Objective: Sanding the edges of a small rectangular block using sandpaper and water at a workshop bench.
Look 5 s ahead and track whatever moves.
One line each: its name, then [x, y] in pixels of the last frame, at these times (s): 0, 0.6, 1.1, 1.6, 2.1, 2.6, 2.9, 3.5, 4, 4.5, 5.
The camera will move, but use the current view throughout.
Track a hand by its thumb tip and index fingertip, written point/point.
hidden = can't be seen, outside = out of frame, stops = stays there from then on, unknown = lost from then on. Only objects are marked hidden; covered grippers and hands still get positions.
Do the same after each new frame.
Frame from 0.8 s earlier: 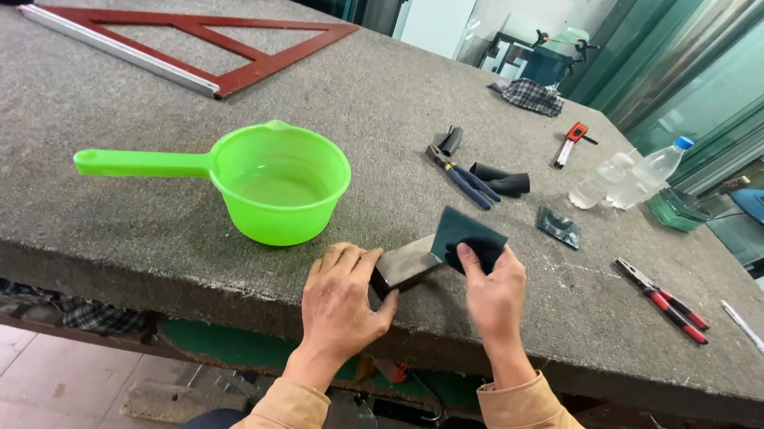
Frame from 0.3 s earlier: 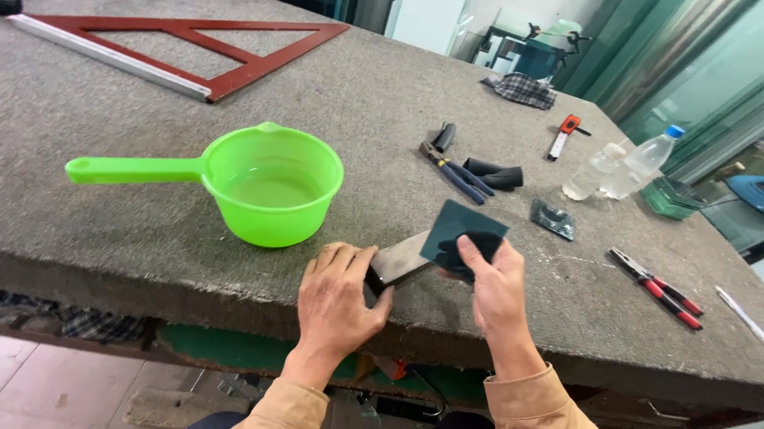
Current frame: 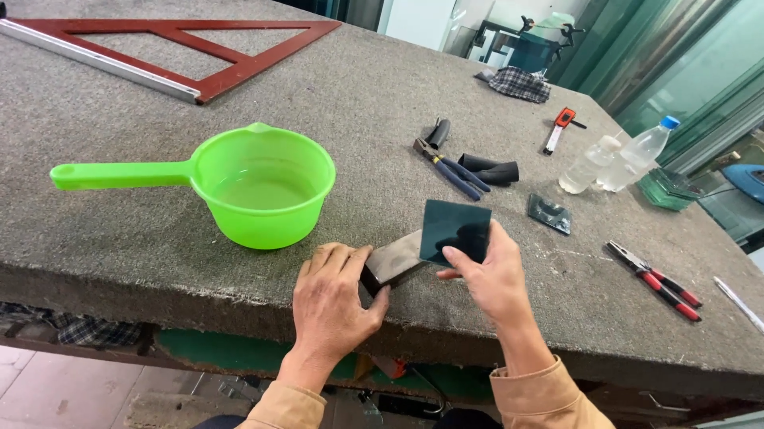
dark teal glass square: [455, 234] [446, 239] [459, 233] [491, 227] [491, 222] [463, 240] [467, 235] [448, 238] [451, 238] [445, 236] [463, 232]
right hand: [443, 241]/[456, 225] [444, 237]/[445, 227] [430, 226]/[437, 229] [478, 221]/[481, 220] [480, 217]/[486, 228] [451, 256]/[458, 232] [462, 235]/[476, 219] [425, 234]/[433, 236] [423, 234]/[430, 237] [426, 238]/[427, 239] [458, 229]/[456, 227]

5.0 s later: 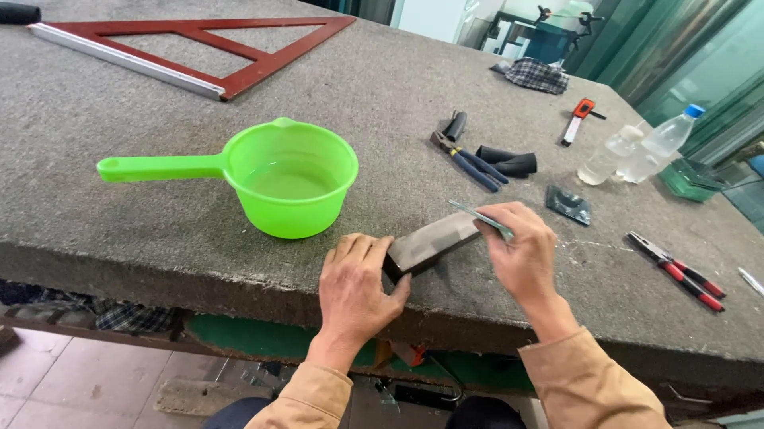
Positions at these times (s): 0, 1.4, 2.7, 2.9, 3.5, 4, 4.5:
dark teal glass square: [482, 220] [454, 292] [455, 244] [476, 218] [288, 176] [345, 125] [445, 258]
left hand: [408, 280]/[389, 240] [424, 284]/[421, 256] [406, 275]/[391, 238] [409, 277]/[390, 239] [411, 290]/[382, 259] [412, 278]/[387, 242] [412, 276]/[389, 240]
right hand: [477, 218]/[475, 215] [451, 288]/[443, 280] [483, 257]/[459, 244] [502, 238]/[481, 212] [310, 174]/[301, 173] [356, 130]/[352, 123] [475, 265]/[449, 258]

